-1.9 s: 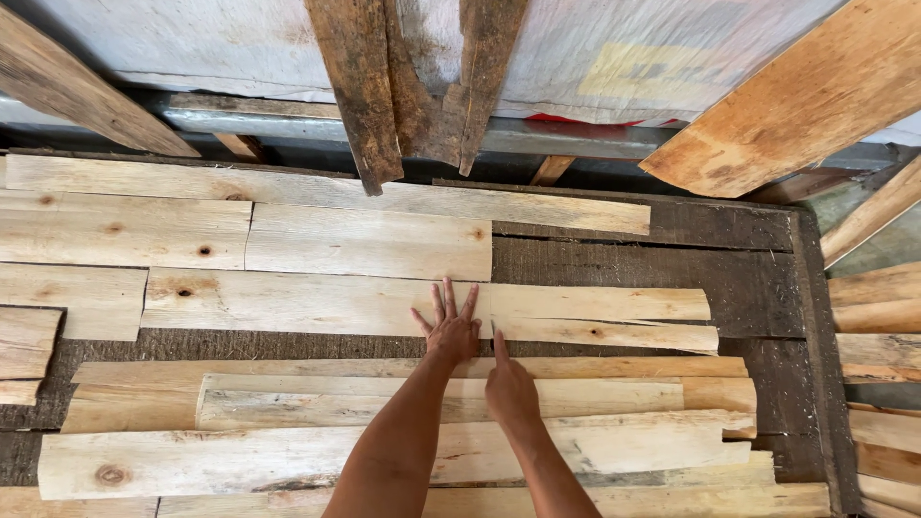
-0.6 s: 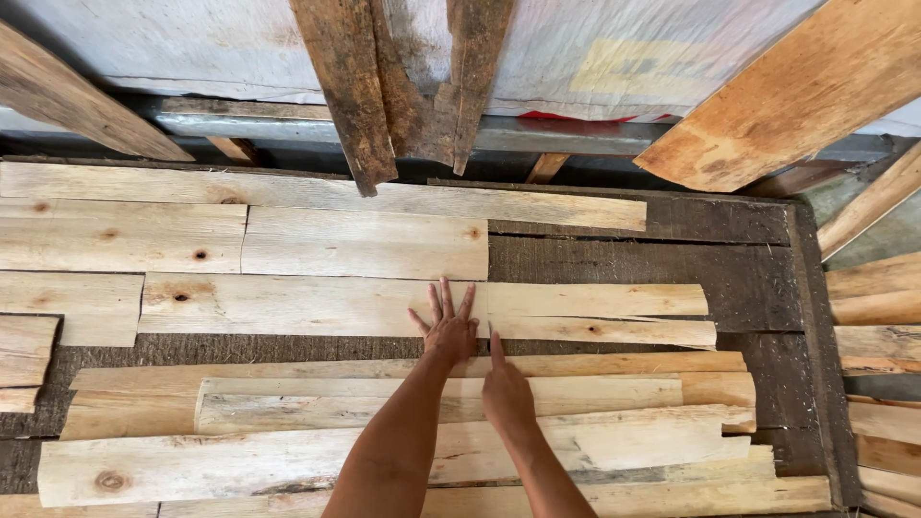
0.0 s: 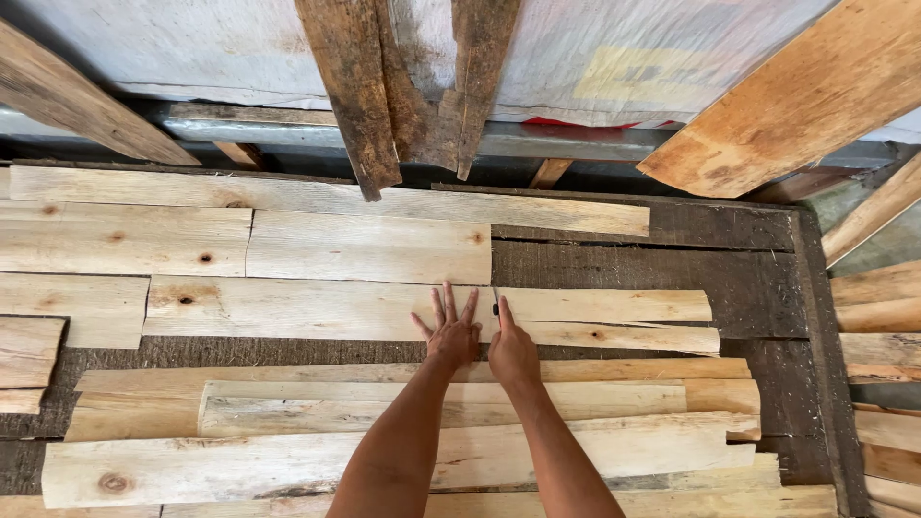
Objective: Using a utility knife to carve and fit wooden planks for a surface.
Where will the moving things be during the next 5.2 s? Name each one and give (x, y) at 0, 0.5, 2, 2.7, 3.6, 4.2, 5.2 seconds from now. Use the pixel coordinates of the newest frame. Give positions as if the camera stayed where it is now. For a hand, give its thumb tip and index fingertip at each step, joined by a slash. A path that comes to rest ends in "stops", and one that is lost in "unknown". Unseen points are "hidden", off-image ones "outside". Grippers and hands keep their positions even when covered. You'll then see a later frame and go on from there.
red utility knife: (497, 307) (493, 306) (497, 367) (497, 306) (505, 350) (495, 315) (523, 310)
right hand: (499, 331)/(506, 295) (493, 334)/(502, 296) (498, 398)/(504, 356) (499, 332)/(506, 294) (506, 383)/(513, 342) (497, 340)/(504, 304) (525, 330)/(536, 318)

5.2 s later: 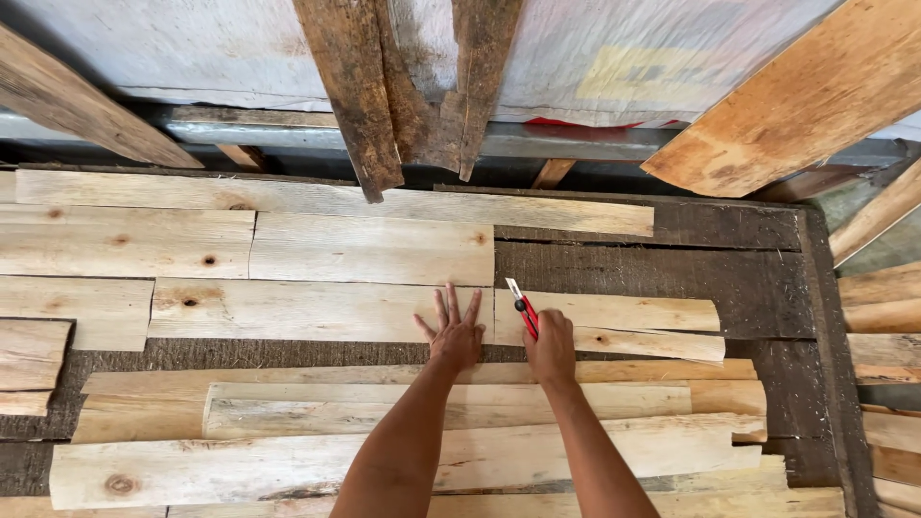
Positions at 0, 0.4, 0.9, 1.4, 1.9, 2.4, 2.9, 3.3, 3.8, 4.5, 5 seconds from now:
red utility knife: (524, 309) (524, 291) (509, 334) (503, 351) (500, 356) (518, 373) (537, 314) (539, 302) (546, 287) (437, 336) (335, 373)
pale veneer piece with split end: (609, 324) (615, 330) (613, 332) (613, 332) (613, 332) (613, 332) (617, 337) (622, 333) (638, 330) (527, 408) (416, 424)
left hand: (480, 325)/(479, 289) (480, 324)/(479, 288) (481, 325)/(480, 290) (481, 325)/(480, 289) (482, 323)/(481, 289) (483, 325)/(480, 288) (488, 327)/(481, 293) (489, 332)/(484, 304) (485, 322)/(480, 306) (403, 376)/(395, 384) (291, 409)/(289, 408)
right hand: (526, 330)/(537, 317) (524, 312)/(539, 296) (513, 354)/(522, 320) (507, 385)/(512, 345) (507, 393)/(508, 350) (516, 394)/(526, 360) (535, 333)/(553, 319) (539, 324)/(552, 305) (549, 299)/(551, 298) (438, 354)/(441, 349) (332, 388)/(341, 380)

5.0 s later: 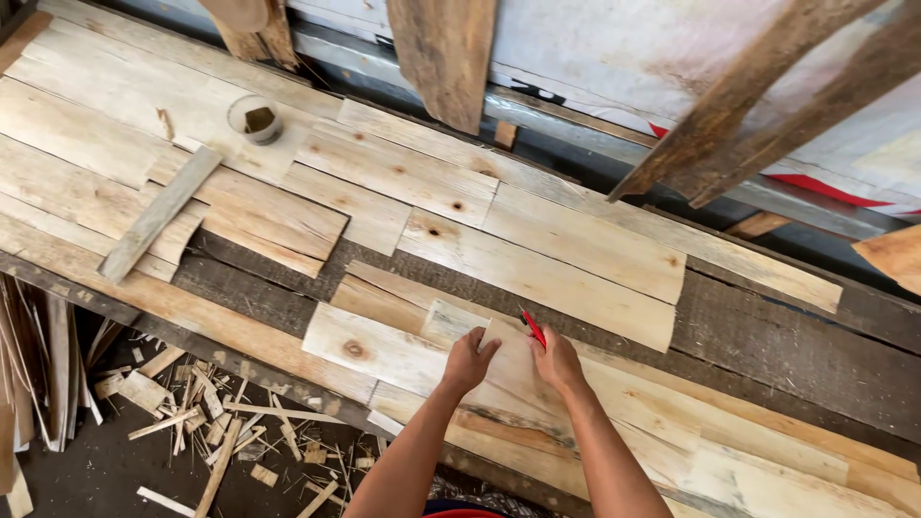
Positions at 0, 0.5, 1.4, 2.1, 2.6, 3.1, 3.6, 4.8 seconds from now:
red utility knife: (532, 327) (497, 330) (484, 327) (420, 285) (396, 263) (391, 258) (392, 254) (388, 245)
pale veneer piece with split end: (593, 396) (580, 401) (569, 399) stops
left hand: (498, 340)/(491, 340) (457, 345)/(454, 327) (442, 335)/(440, 326) (374, 283)/(379, 263) (365, 276)/(374, 253) (359, 261)/(368, 246) (369, 269)/(372, 245) (360, 259)/(361, 233)
right hand: (528, 338)/(534, 335) (496, 341)/(501, 336) (490, 341)/(493, 331) (421, 293)/(423, 277) (396, 275)/(403, 261) (392, 275)/(398, 258) (397, 273)/(401, 256) (384, 256)/(389, 253)

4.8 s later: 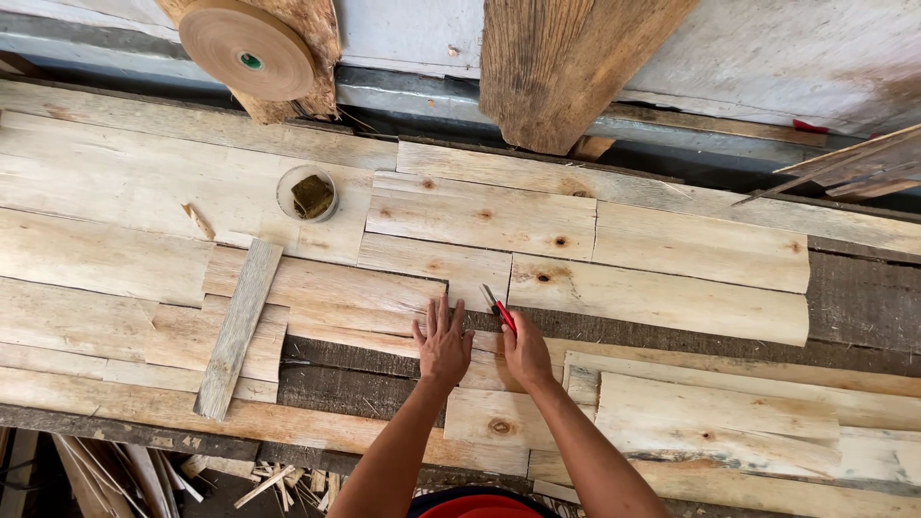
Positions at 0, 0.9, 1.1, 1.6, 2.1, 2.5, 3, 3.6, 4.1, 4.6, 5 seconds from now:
red utility knife: (502, 311) (500, 312) (500, 312) (501, 313) (507, 315) (501, 335) (474, 337) (392, 294) (365, 288) (358, 270) (357, 262)
left hand: (471, 330)/(459, 299) (465, 331)/(457, 301) (462, 331)/(457, 300) (448, 336)/(450, 303) (448, 341)/(447, 306) (445, 353)/(432, 318) (437, 356)/(431, 317) (353, 280)/(356, 261) (351, 268)/(355, 245) stops
right hand: (504, 325)/(505, 318) (503, 328)/(505, 316) (504, 329)/(505, 316) (505, 330)/(506, 317) (510, 332)/(515, 316) (506, 350)/(506, 339) (475, 352)/(476, 337) (388, 314)/(395, 291) (359, 308)/(369, 284) (354, 295)/(373, 262) (350, 291)/(370, 258)

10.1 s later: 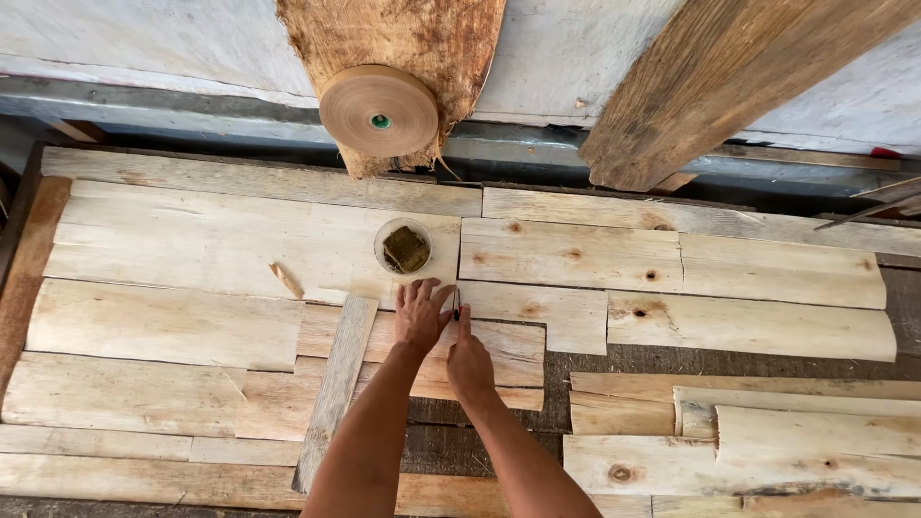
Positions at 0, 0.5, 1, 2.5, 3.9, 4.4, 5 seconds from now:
red utility knife: (458, 312) (453, 309) (450, 310) (449, 334) (450, 297) (449, 300) (451, 311)
right hand: (455, 346)/(471, 305) (449, 343)/(466, 304) (444, 342)/(464, 305) (444, 366)/(463, 327) (446, 325)/(464, 291) (445, 328)/(464, 292) (448, 341)/(465, 306)

